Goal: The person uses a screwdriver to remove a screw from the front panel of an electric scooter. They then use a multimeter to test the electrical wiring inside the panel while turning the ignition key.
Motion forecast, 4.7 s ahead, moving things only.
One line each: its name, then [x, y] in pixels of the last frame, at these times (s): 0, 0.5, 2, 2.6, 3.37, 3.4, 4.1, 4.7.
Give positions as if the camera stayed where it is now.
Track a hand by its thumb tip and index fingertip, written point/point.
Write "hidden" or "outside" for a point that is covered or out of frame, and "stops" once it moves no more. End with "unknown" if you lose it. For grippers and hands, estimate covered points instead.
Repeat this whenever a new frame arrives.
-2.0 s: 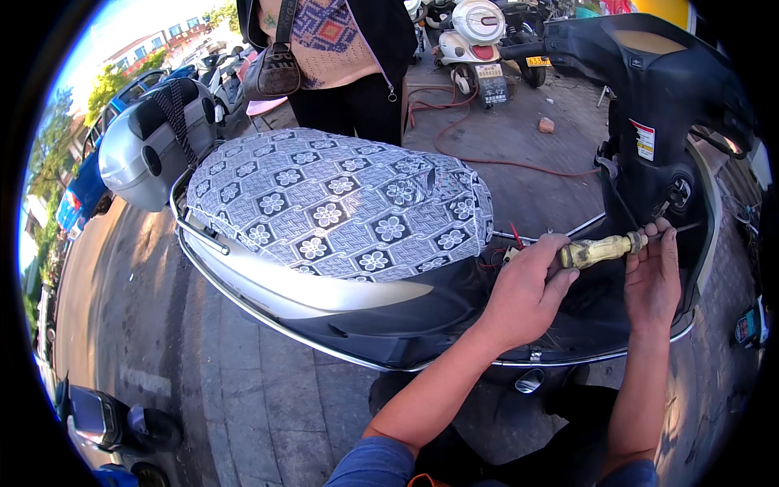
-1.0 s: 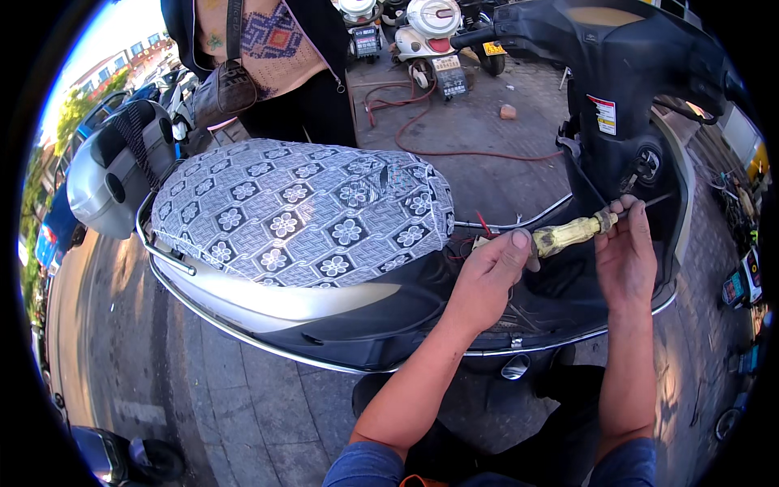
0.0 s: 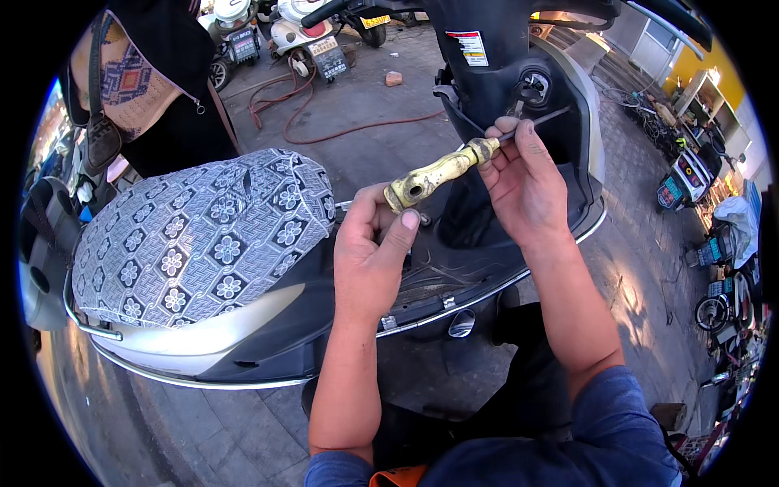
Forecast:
yellow-handled screwdriver: [466, 158] [466, 159] [431, 261] [495, 251] [457, 271] [456, 271] [441, 266] [439, 264]
left hand: [403, 203]/[408, 206] [391, 198]/[412, 221] [399, 237]/[439, 237] [476, 267]/[490, 271] [451, 280]/[460, 299] [450, 280]/[458, 298] [439, 277]/[447, 294] [440, 273]/[445, 290]
right hand: [533, 125]/[501, 123] [534, 125]/[503, 124] [433, 275]/[439, 264] [480, 237]/[474, 234] [555, 60]/[554, 54] stops

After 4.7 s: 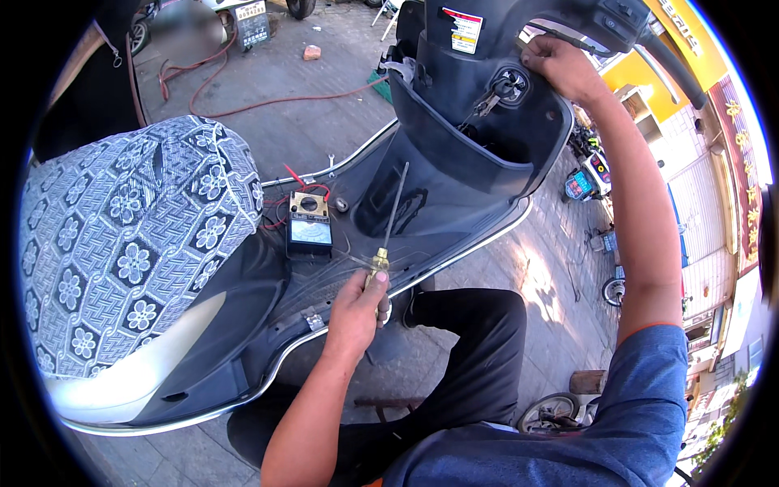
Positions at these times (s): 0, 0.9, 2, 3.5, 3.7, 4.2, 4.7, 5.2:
left hand: [383, 270]/[387, 288] [391, 273]/[391, 289] [395, 274]/[391, 289] [397, 276]/[392, 290] [397, 277]/[392, 290] [401, 276]/[396, 286] [402, 279]/[396, 289] [384, 273]/[382, 282]

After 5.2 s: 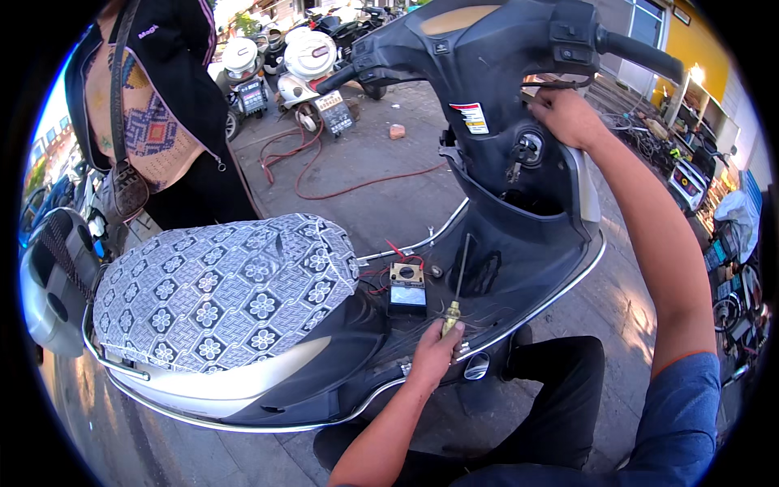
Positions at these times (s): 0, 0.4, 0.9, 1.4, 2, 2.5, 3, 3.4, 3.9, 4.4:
yellow-handled screwdriver: [454, 310] [455, 310] [448, 339] [508, 103] [445, 80] [445, 84] [446, 84] [443, 84] [443, 84] [446, 74]
left hand: [460, 325]/[460, 333] [456, 327]/[462, 331] [414, 314]/[466, 326] [408, 308]/[432, 311] [402, 304]/[418, 309] stops
right hand: [536, 109]/[541, 110] [505, 292]/[483, 276] [482, 337]/[464, 317] [459, 104]/[461, 74] [460, 105]/[462, 82] [464, 108]/[464, 86] [466, 107]/[466, 86] [463, 107]/[463, 85] [458, 103]/[449, 83] [462, 91]/[416, 45]

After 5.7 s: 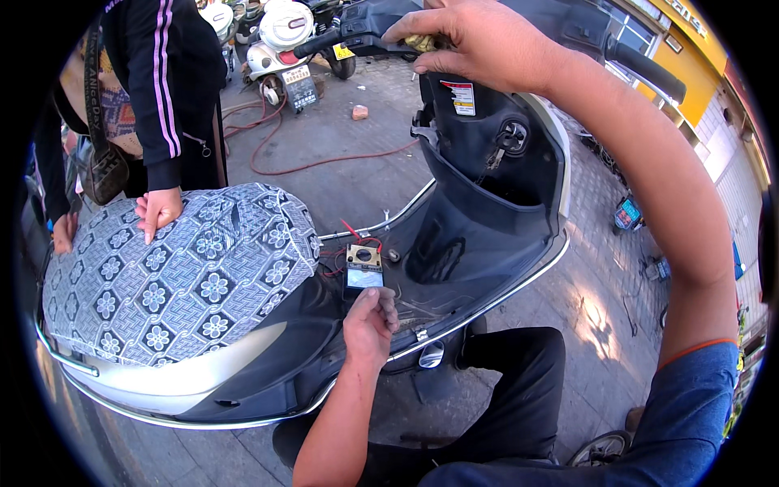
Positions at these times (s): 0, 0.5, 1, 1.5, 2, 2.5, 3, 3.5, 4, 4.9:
yellow-handled screwdriver: [426, 43] [421, 31] [437, 36] [432, 26] [435, 28] [433, 32] [420, 33] [440, 29] hidden hidden
right hand: [432, 52]/[411, 35] [414, 55]/[391, 28] [430, 49]/[412, 27] [429, 50]/[407, 24] [433, 37]/[417, 19] [426, 54]/[403, 30] [426, 61]/[405, 33] [431, 36]/[410, 12] [430, 40]/[411, 15] [433, 36]/[423, 16]

